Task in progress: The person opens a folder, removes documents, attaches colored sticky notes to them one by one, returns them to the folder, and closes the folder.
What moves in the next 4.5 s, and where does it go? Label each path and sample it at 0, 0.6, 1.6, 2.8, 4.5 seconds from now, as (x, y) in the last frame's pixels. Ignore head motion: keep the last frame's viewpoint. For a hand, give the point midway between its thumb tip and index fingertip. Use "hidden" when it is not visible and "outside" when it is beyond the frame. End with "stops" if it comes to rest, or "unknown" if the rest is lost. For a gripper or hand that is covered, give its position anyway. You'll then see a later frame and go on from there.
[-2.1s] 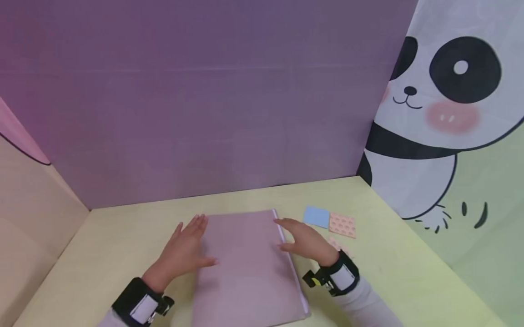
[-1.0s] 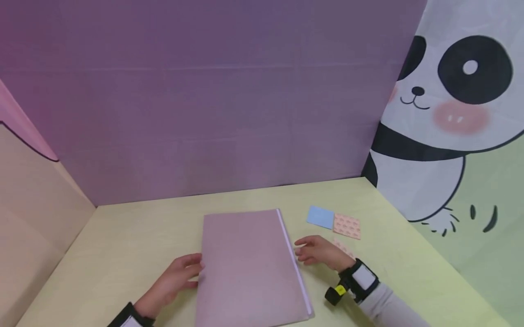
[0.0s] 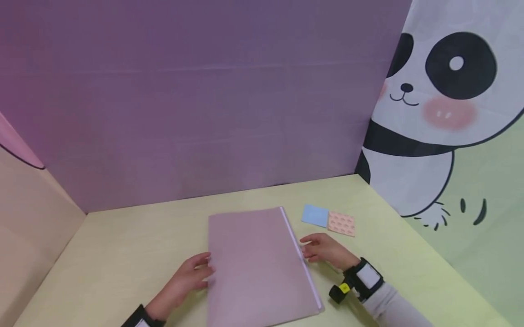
pink folder with metal clip: (257, 264) (258, 265) (258, 263) (212, 257) (197, 267)
left hand: (214, 262) (248, 306) (249, 320) (199, 242) (104, 295)
right hand: (303, 246) (303, 247) (303, 245) (206, 225) (197, 324)

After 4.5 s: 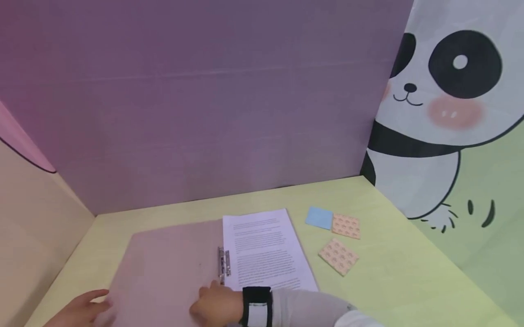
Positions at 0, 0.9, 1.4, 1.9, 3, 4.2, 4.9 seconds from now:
left hand: (111, 296) (127, 292) (147, 271) (200, 258) (224, 263) (223, 261) (219, 253)
right hand: (200, 326) outside (209, 297) (262, 255) (301, 267) stops

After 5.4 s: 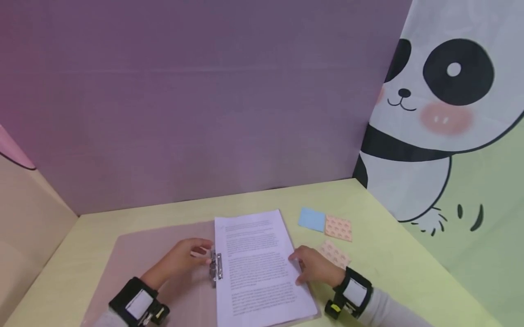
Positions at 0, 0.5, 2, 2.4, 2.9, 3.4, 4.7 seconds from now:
pink folder with metal clip: (198, 274) (198, 274) (198, 274) (198, 274) (198, 274) (196, 270) (177, 258)
stack of printed white documents: (259, 267) (259, 267) (259, 267) (259, 267) (259, 267) (257, 268) (233, 250)
left hand: (213, 251) (211, 241) (213, 240) (215, 244) (229, 299) (247, 325) (211, 302)
right hand: (293, 270) (293, 271) (292, 271) (293, 270) (299, 284) (302, 303) (274, 282)

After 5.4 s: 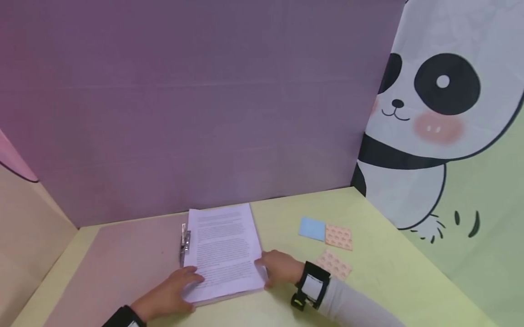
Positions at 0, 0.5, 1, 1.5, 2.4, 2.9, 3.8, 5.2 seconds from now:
stack of printed white documents: (224, 249) (223, 248) (224, 248) (234, 255) (245, 264) (246, 265) stops
green sticky note pad with pink patterned back: (334, 266) (334, 266) (334, 266) (334, 266) (334, 266) (334, 266) (328, 263) (311, 260)
left hand: (200, 297) (200, 293) (204, 292) (213, 305) (224, 318) (223, 319) (228, 317) (241, 292)
right hand: (262, 280) (260, 278) (262, 276) (276, 286) (291, 295) (295, 298) (327, 276) (327, 254)

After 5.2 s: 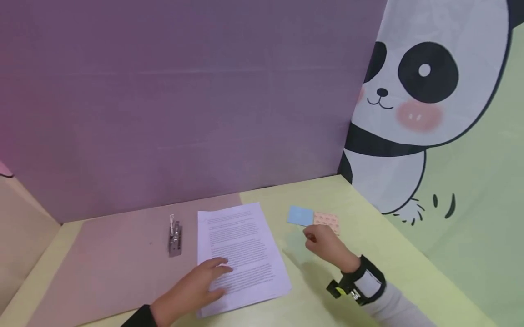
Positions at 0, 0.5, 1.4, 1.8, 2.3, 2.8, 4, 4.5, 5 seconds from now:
green sticky note pad with pink patterned back: (298, 247) (269, 253) (258, 262) (258, 263) (259, 266) (247, 285) (259, 278) (273, 268) (291, 257)
single green sticky note: hidden hidden hidden hidden hidden hidden (239, 271) (247, 264) (246, 259)
left hand: (231, 279) (252, 259) (252, 265) (251, 265) (253, 273) (247, 261) (241, 260) (238, 259) (235, 259)
right hand: (313, 240) (279, 246) (263, 252) (263, 252) (263, 254) (261, 254) (268, 266) (283, 258) (303, 248)

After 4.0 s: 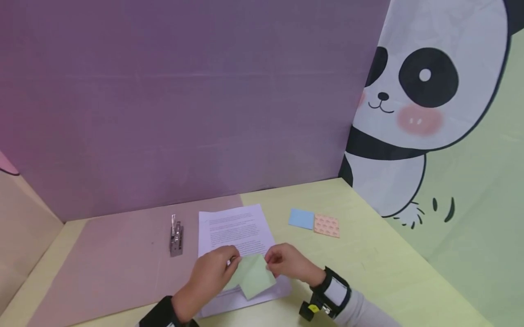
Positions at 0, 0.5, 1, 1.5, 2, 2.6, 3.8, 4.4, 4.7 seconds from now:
green sticky note pad with pink patterned back: (258, 278) (272, 269) (290, 258) (314, 252) (326, 253) stops
single green sticky note: (238, 272) (247, 265) (245, 260) (245, 260) (243, 261) (244, 261) (254, 257) (254, 253) (251, 251)
left hand: (241, 260) (238, 259) (235, 259) (234, 260) (233, 260) (234, 260) (244, 255) (255, 266) (256, 268)
right hand: (267, 266) (282, 259) (303, 250) (327, 245) (340, 248) (339, 245) (273, 249) (260, 256) (261, 256)

